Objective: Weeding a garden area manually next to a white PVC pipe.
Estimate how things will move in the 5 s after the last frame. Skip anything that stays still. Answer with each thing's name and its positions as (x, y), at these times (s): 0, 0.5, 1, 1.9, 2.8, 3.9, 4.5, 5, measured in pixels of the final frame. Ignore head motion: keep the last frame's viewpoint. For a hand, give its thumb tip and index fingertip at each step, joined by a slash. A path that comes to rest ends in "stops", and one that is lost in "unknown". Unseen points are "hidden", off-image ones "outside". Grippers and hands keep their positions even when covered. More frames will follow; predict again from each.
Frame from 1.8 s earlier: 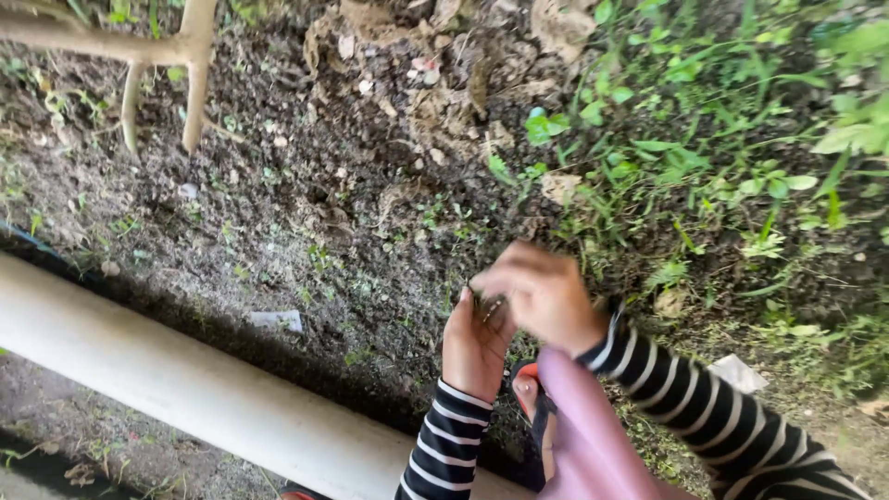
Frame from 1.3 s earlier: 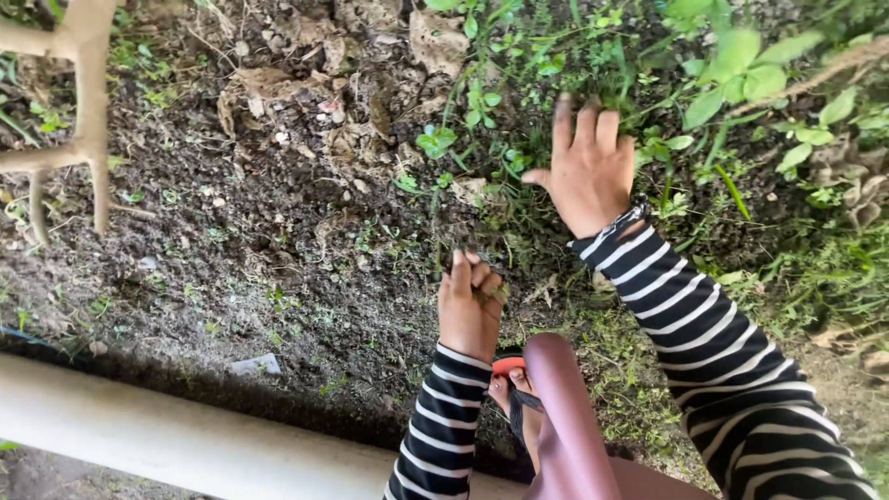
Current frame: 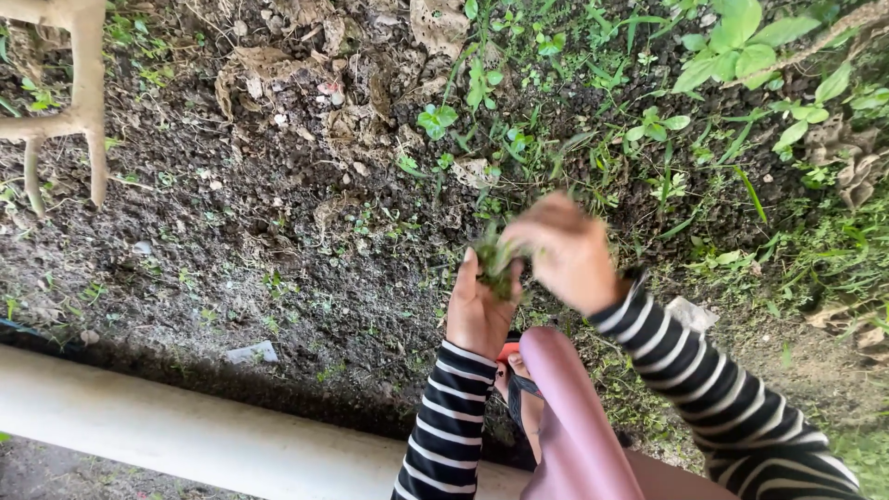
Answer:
bunch of green weeds: (495, 264) (458, 267) (465, 265) (449, 273) (444, 279) (410, 287) (463, 246) (450, 233)
left hand: (468, 251)/(498, 247) (429, 245)/(445, 246) (437, 251)/(455, 247) (409, 245)/(424, 241) (417, 252)/(432, 258) (368, 251)/(414, 248) (432, 217)/(446, 226) (421, 201)/(437, 218)
right hand: (538, 226)/(510, 238) (469, 147)/(452, 100) (467, 287)/(460, 281) (465, 192)/(443, 173) (431, 175)/(432, 143) (407, 253)/(401, 253) (494, 109)/(484, 113) (438, 98)/(410, 69)

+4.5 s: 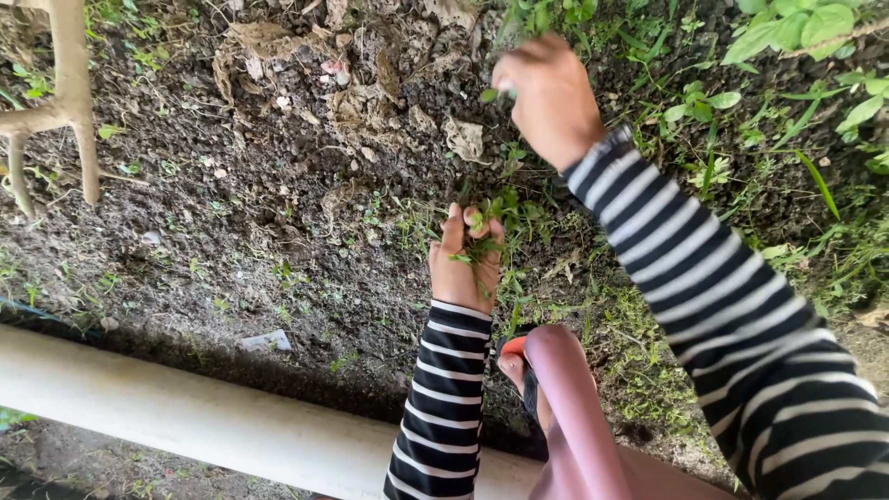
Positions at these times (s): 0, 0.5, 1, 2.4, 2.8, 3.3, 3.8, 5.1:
bunch of green weeds: (482, 239) (468, 223) (494, 127) (516, 205) (533, 214) (509, 223) (531, 227) (531, 306)
left hand: (449, 208)/(464, 218) (437, 189)/(454, 208) (471, 91)/(478, 113) (491, 174)/(514, 166) (497, 177)/(489, 199) (479, 183)/(492, 180) (485, 199)/(498, 191) (514, 255)/(522, 249)
right hand: (517, 86)/(506, 90) (456, 77)/(424, 44) unknown

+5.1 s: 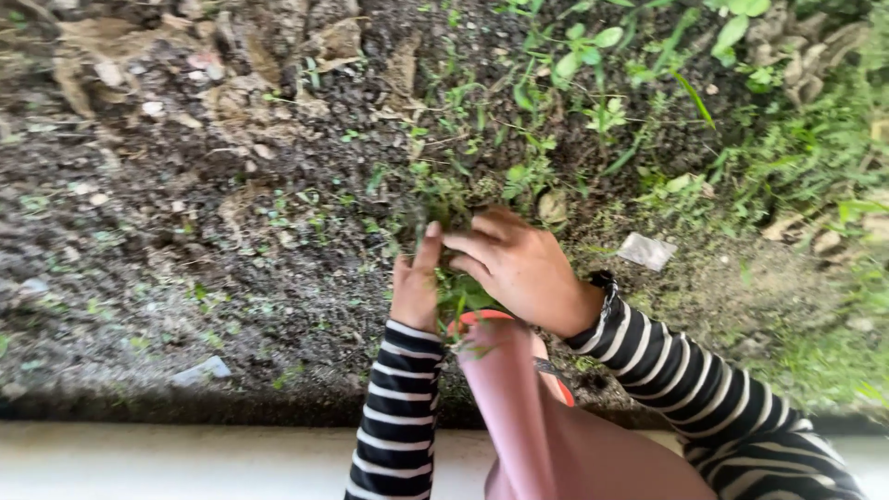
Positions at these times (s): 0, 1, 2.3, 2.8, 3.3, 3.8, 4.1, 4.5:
bunch of green weeds: (456, 278) (444, 273) (426, 274) (441, 285) (388, 293) (439, 279) (470, 259) (485, 243)
left hand: (431, 229)/(444, 222) (412, 225)/(442, 214) (379, 239)/(402, 249) (406, 233)/(432, 241) (335, 261)/(356, 267) (387, 240)/(425, 240) (427, 212)/(449, 209) (462, 238)/(449, 196)
right hand: (464, 256)/(450, 227) (464, 263)/(434, 233) (403, 170)/(389, 162) (427, 266)/(418, 271) (407, 198)/(389, 157) (457, 175)/(455, 171) (455, 202)/(456, 169) (559, 56)/(547, 45)

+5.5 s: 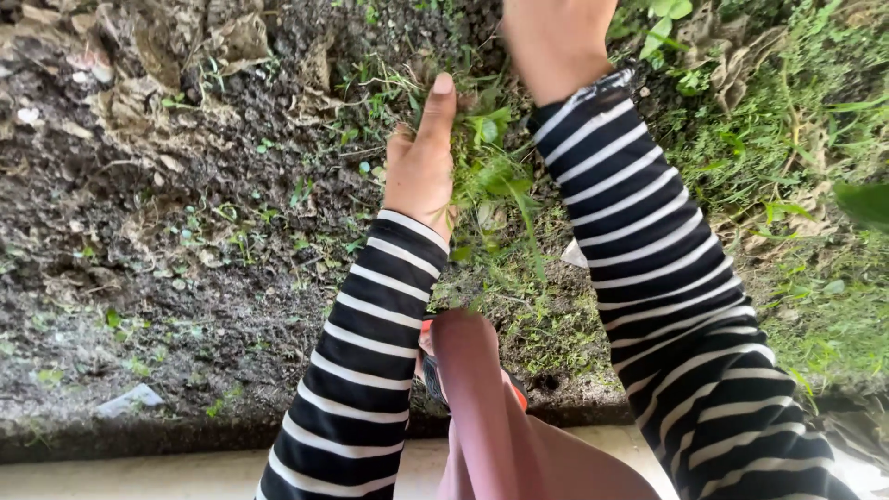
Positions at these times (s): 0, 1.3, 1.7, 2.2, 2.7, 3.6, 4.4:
bunch of green weeds: (483, 156) (514, 215) (488, 216) (496, 224) (465, 236) (439, 255) (435, 260)
left hand: (443, 89)/(450, 125) (484, 181)/(469, 213) (472, 172)/(492, 178) (454, 189)/(483, 192) (429, 209)/(452, 233) (425, 242)/(430, 226) (381, 217)/(421, 204)
right hand: (515, 5)/(513, 13) (659, 18)/(655, 23) (493, 209)/(501, 196) (561, 92)/(547, 95) (491, 159)/(464, 117) (446, 268)/(437, 252) (428, 194)/(406, 190)

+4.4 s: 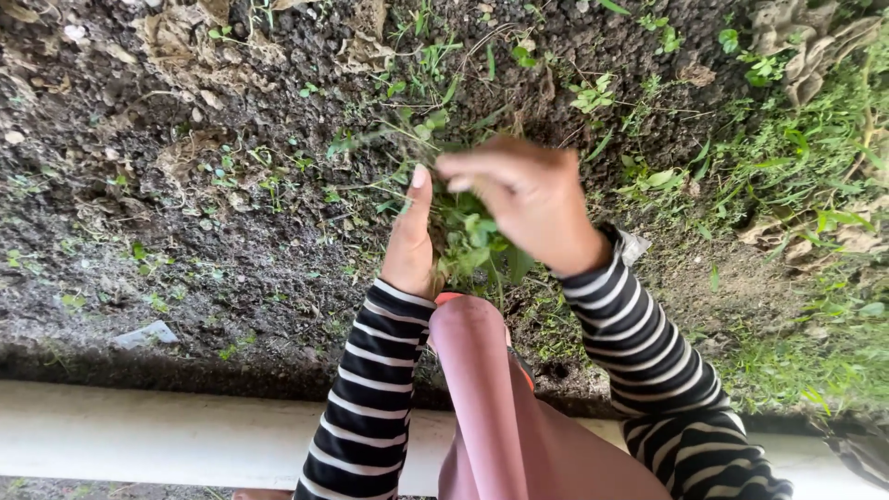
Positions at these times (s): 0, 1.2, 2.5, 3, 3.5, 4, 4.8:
bunch of green weeds: (467, 229) (381, 258) (323, 256) (326, 262) (366, 258) (508, 252) (487, 247)
left hand: (418, 178)/(458, 170) (315, 241)/(339, 243) (244, 236)/(276, 250) (250, 248)/(280, 255) (322, 230)/(359, 229) (498, 225)/(495, 248) (464, 233)/(471, 248)
right hand: (473, 156)/(451, 148) (429, 177)/(423, 142) (412, 205)/(404, 209) (410, 248)/(387, 233) (384, 213)/(388, 187) (549, 257)/(561, 216) (533, 203)/(504, 202)

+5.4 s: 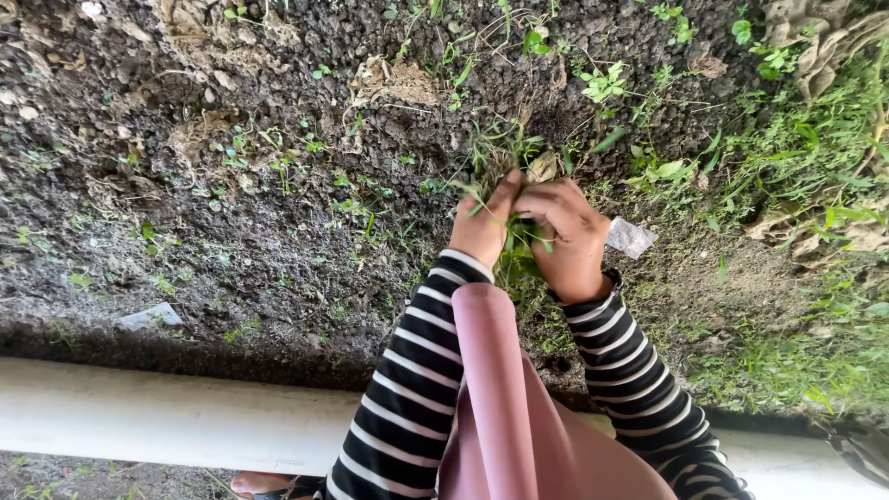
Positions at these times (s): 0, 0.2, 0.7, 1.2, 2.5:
bunch of green weeds: (514, 215) (502, 222) (488, 242) (504, 239) (541, 205)
left hand: (510, 182)/(527, 181) (502, 215)/(507, 197) (463, 209)/(469, 233) (471, 213)/(482, 194) (501, 154)/(505, 183)
right hand: (540, 215)/(520, 201) (520, 217)/(508, 217) (494, 154)/(518, 132) (520, 192)/(524, 187) (601, 150)/(619, 115)

